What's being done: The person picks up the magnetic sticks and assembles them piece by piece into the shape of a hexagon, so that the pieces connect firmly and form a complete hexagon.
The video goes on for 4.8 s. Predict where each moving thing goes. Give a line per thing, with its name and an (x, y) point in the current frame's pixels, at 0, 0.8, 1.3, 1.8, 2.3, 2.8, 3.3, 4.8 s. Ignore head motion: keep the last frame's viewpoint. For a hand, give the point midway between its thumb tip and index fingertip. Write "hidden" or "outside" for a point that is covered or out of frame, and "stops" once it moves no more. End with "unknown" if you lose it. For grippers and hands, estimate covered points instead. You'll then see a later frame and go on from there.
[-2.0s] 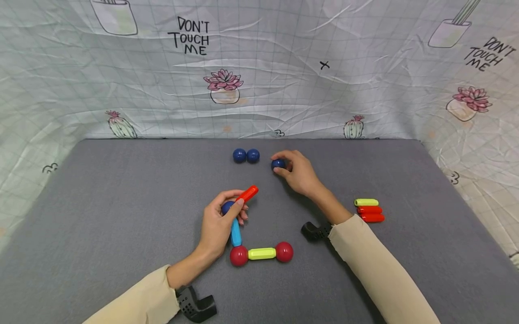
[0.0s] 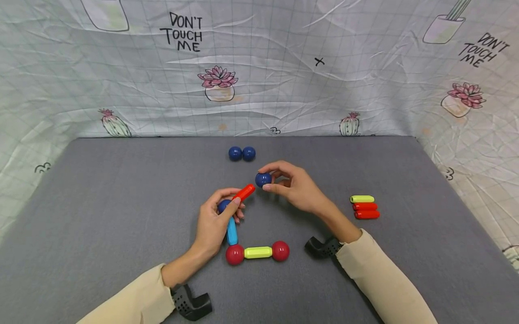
magnetic stick and ball chain: (232, 232) (236, 237) (237, 246) (238, 247) (238, 247) (238, 247) (238, 247) (240, 251)
dark blue magnetic ball: (264, 180) (261, 183) (255, 189) (255, 190) (256, 191) (255, 191) (256, 192) (252, 192)
right hand: (261, 180) (258, 183) (255, 189) (254, 188) (253, 188) (252, 188) (253, 188) (321, 174)

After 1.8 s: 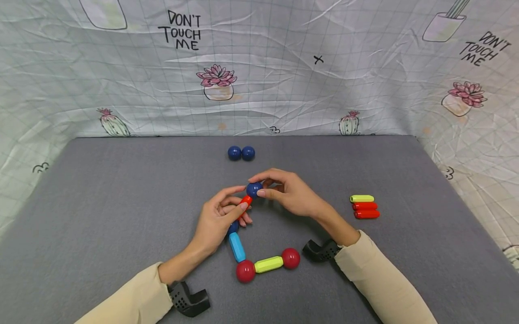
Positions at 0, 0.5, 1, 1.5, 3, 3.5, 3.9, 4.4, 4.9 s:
dark blue magnetic ball: (254, 190) (254, 191) (254, 191) (255, 191) (251, 191) (246, 191) stops
yellow-green magnetic stick: (362, 198) (362, 198) (362, 198) (362, 198) (362, 198) (362, 198) (360, 199) (359, 197) (350, 187)
left hand: (245, 198) (245, 199) (245, 199) (246, 200) (245, 193) (242, 191) stops
right hand: (253, 187) (252, 188) (251, 187) (252, 187) (320, 174) (359, 186) (361, 195) (361, 195) (352, 186)

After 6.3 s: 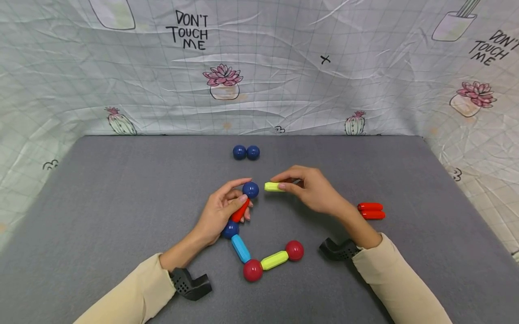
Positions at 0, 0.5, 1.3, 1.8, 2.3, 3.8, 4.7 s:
magnetic stick and ball chain: (241, 248) (241, 250) (239, 259) stops
dark blue magnetic ball: (251, 190) (250, 191) (232, 197) (230, 199) stops
yellow-green magnetic stick: (274, 187) (269, 191) (251, 191) stops
dark blue magnetic ball: (253, 152) (253, 152) (253, 152) (253, 152) (253, 152) (254, 164) (272, 169)
right hand: (274, 184) (268, 188) (253, 186) (255, 177) (250, 160) (248, 163) (269, 171)

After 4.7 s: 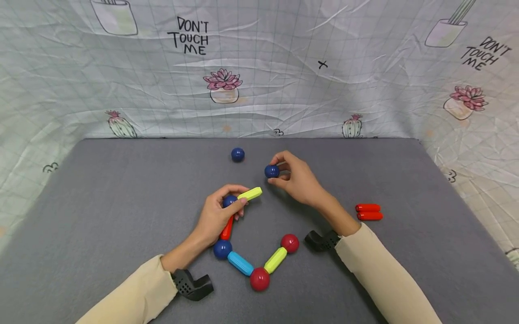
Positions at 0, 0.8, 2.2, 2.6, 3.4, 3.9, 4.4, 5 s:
magnetic stick and ball chain: (240, 264) (240, 263) (240, 264) (242, 265) (246, 277) stops
dark blue magnetic ball: (230, 202) (230, 201) (231, 202) (231, 204) (227, 219) (225, 222) stops
yellow-green magnetic stick: (251, 194) (251, 194) (252, 195) (253, 196) (243, 200) (240, 203) stops
dark blue magnetic ball: (272, 171) (280, 184) (271, 189) (270, 190) (254, 189) (252, 190) stops
right hand: (268, 172) (273, 185) (266, 191) (266, 191) (253, 190) (255, 189) (258, 172) (262, 161)

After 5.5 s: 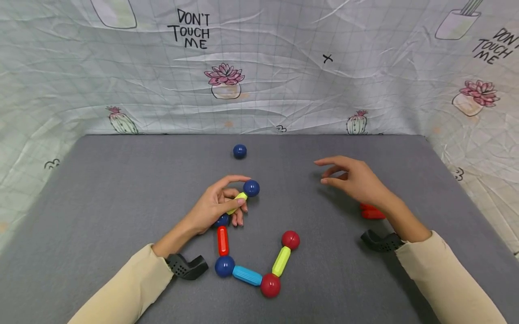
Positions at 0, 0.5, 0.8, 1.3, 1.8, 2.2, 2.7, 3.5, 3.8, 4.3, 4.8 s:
dark blue magnetic ball: (222, 220) (222, 220) (222, 220) (223, 220) (223, 220) (223, 220) (222, 220) (217, 225) (213, 231) stops
yellow-green magnetic stick: (238, 201) (239, 201) (239, 201) (239, 201) (239, 201) (240, 201) (240, 202) (230, 212) (224, 215) stops
dark blue magnetic ball: (251, 188) (252, 188) (252, 188) (252, 189) (252, 189) (252, 190) (253, 190) (245, 193) (235, 192) (232, 191) (230, 190)
red magnetic stick: (369, 207) (370, 206) (371, 206) (366, 199) (331, 189) (296, 191) (274, 193) (261, 194) (251, 191) stops
right hand: (318, 173) (358, 197) (369, 204) (367, 198) (331, 190) (296, 194) (274, 195) (262, 191) (252, 184) (256, 160) (241, 150)

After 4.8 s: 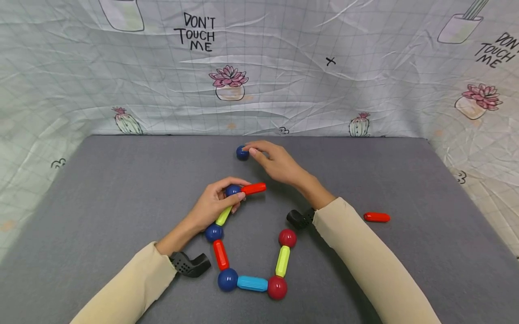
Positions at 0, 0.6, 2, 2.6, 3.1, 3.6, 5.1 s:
magnetic stick and ball chain: (252, 283) (253, 283) (252, 283) (252, 283) (253, 283) (252, 283) (264, 291)
dark blue magnetic ball: (214, 233) (214, 233) (214, 232) (214, 232) (213, 233) (214, 233) (213, 252)
yellow-green magnetic stick: (224, 216) (224, 216) (224, 215) (223, 215) (224, 215) (224, 216) (218, 228)
dark blue magnetic ball: (234, 191) (234, 192) (233, 192) (233, 191) (233, 191) (234, 192) (226, 211)
red magnetic stick: (254, 188) (254, 190) (255, 189) (254, 189) (254, 190) (255, 191) (243, 194)
dark blue magnetic ball: (242, 153) (242, 155) (270, 162) (281, 185) (278, 188) (275, 188) (259, 185)
right hand: (244, 151) (240, 155) (266, 163) (278, 187) (274, 190) (271, 190) (263, 186)

